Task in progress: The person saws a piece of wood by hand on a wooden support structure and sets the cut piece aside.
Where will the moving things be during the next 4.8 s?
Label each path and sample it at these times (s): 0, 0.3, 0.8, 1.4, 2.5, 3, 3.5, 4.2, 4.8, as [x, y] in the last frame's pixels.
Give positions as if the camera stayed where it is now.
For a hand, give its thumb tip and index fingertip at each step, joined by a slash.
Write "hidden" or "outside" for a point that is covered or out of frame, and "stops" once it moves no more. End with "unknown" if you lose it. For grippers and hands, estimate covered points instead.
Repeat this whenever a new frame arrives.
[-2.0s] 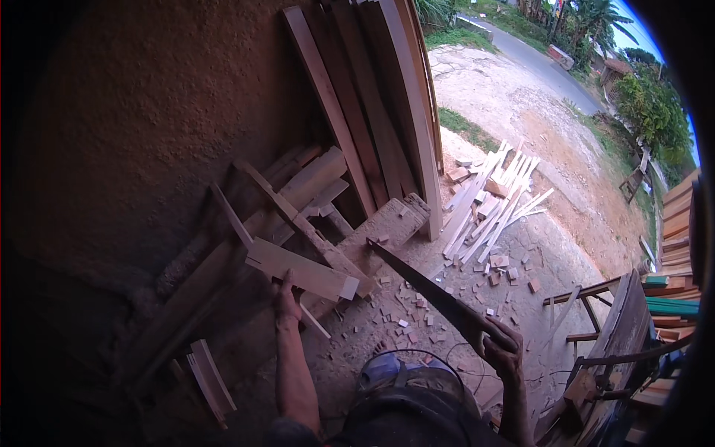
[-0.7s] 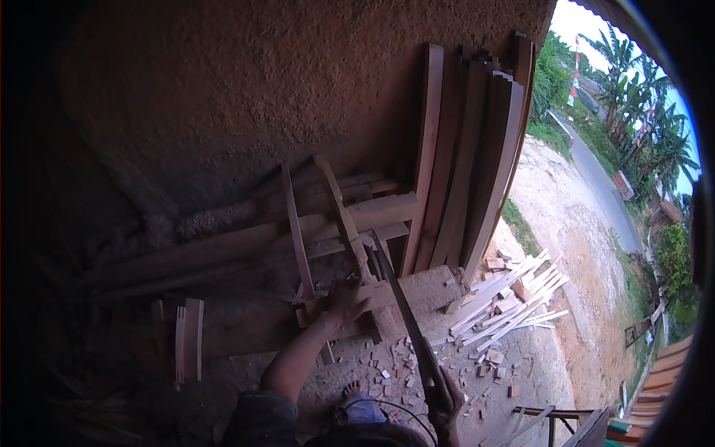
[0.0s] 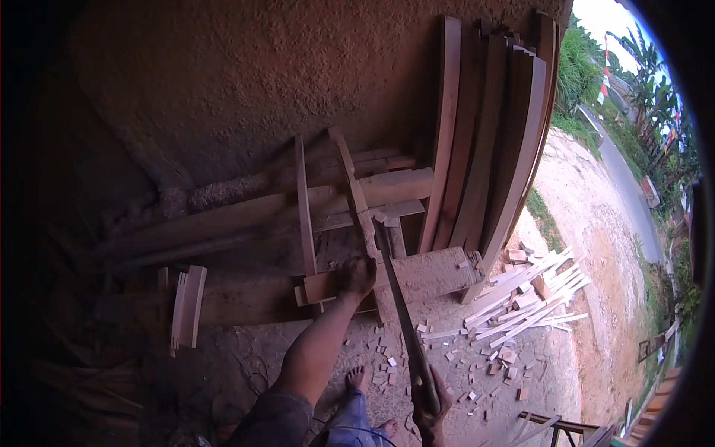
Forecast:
hand saw: [407, 326] [416, 339] [410, 329] [412, 328] [400, 304] [404, 321] [403, 310] [406, 333] [411, 355]
right hand: [414, 387]/[433, 368] [422, 390]/[440, 370] [423, 389]/[437, 370] [421, 388]/[436, 368] [412, 356]/[426, 335] [416, 380]/[429, 359] [414, 373]/[428, 352] [414, 390]/[428, 370] [421, 419]/[430, 404]

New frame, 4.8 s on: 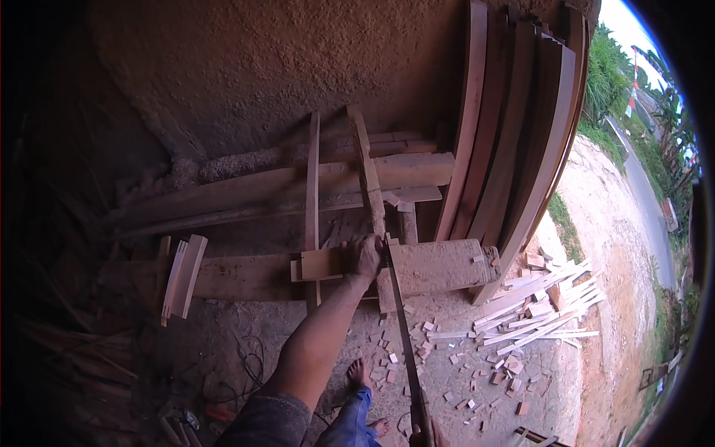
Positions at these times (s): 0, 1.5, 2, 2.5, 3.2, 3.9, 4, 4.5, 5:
hand saw: [409, 352] [400, 327] [396, 271] [396, 287] [393, 257] [425, 261] [439, 268] [448, 305] [415, 310]
short wooden board with tenon ends: [337, 261] [335, 252] [334, 256] [333, 254] [333, 249] [339, 246] [340, 246] [353, 251] [348, 258]
left hand: [376, 242]/[374, 244] [366, 237]/[369, 234] [374, 241]/[371, 238] [371, 247]/[366, 243] [378, 240]/[367, 238] [374, 225]/[367, 231] [376, 228]/[368, 231] [369, 279]/[375, 245] [363, 273]/[363, 243]
right hand: [410, 425]/[423, 409] [401, 395]/[421, 378] [405, 360]/[425, 340] [397, 362]/[417, 340] [393, 339]/[413, 313] [414, 352]/[442, 329] [426, 368]/[458, 348] [433, 397]/[460, 378] [414, 395]/[438, 376]

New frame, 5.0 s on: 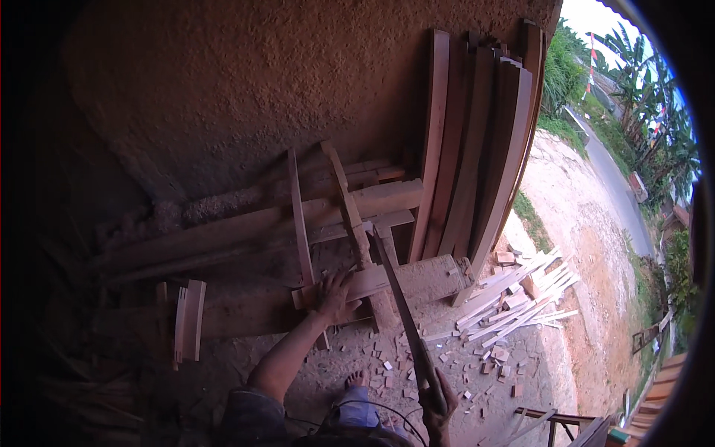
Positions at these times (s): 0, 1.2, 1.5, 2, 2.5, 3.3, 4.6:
hand saw: [408, 324] [402, 330] [402, 332] [407, 339] [404, 334] [404, 337] [389, 296]
left hand: [357, 299]/[353, 273] [368, 266]/[363, 271] stops
right hand: [421, 391]/[436, 373] [418, 385]/[431, 367] [417, 386]/[430, 368] [426, 397]/[436, 380] [424, 390]/[435, 370] [424, 396]/[435, 377] [405, 354]/[417, 333]

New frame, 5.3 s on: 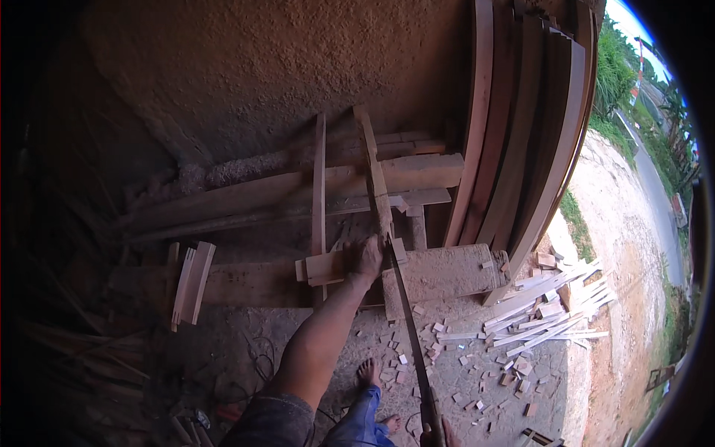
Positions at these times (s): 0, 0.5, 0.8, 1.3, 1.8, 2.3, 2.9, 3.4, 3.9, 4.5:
hand saw: [416, 346] [414, 344] [398, 287] [401, 279] [415, 301] [407, 317] [416, 354] [433, 322] [449, 351] [449, 354]
left hand: [373, 244]/[374, 244] [375, 243]/[375, 244] [370, 242]/[371, 245] [375, 245]/[374, 241] [363, 270]/[369, 243] [370, 264]/[371, 244] [365, 265]/[366, 243] [369, 261]/[372, 245] [398, 238]/[383, 242] [349, 260]/[347, 236]
right hand: [420, 424]/[435, 408] [418, 419]/[432, 404] [405, 357]/[423, 335] [408, 346]/[427, 326] [417, 381]/[438, 359] [405, 396]/[429, 368] [417, 431]/[440, 406] [434, 417]/[460, 396] [437, 421]/[462, 404] [443, 411]/[462, 392]

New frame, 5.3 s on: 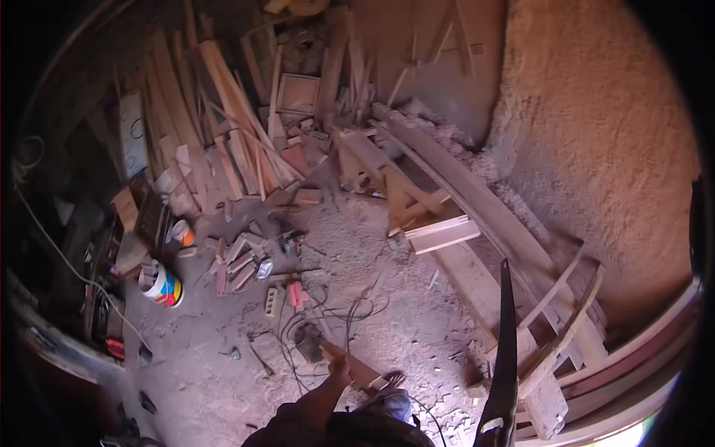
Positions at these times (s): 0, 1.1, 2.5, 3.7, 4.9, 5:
hand saw: [506, 352] [492, 316] [523, 345] [529, 439] [532, 423] [535, 424]
short wooden board with slotted ends: [437, 227] [437, 227] [448, 226] [530, 350] [528, 340] [527, 339]
left hand: [342, 354]/[343, 359] [383, 280]/[384, 282] [436, 238]/[432, 235] [505, 356]/[513, 334] [521, 372]/[542, 348] [524, 373]/[542, 350]
right hand: [505, 401]/[519, 392] [497, 378]/[508, 371] [500, 405]/[492, 404] outside outside outside

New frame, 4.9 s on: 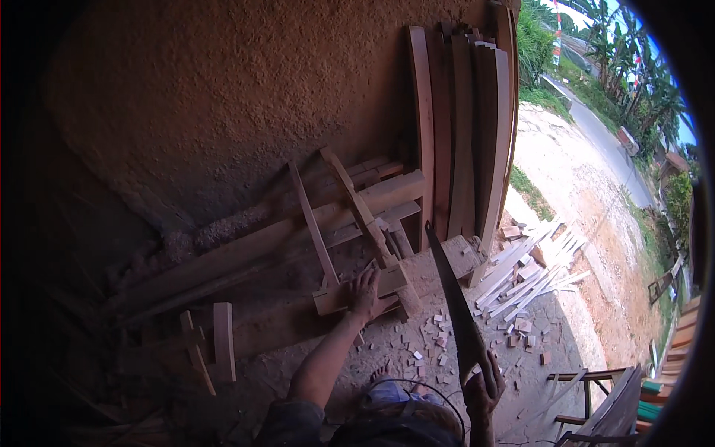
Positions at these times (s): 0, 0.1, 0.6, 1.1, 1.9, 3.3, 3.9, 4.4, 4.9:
hand saw: [460, 313] [462, 314] [449, 320] [428, 322] [433, 334] [431, 330] [435, 338] stops
left hand: [396, 299]/[378, 268] [398, 293]/[380, 266] [392, 293]/[382, 265] [388, 267]/[384, 264] [391, 260]/[385, 264] [388, 258]/[385, 263] [382, 258]/[379, 262] stops
right hand: [480, 377]/[486, 357] [478, 379]/[487, 358] [462, 380]/[476, 359] [450, 375]/[461, 357] [449, 381]/[460, 362] [447, 380]/[456, 360] [459, 401]/[465, 384] [455, 390]/[460, 376] [451, 385]/[457, 369]

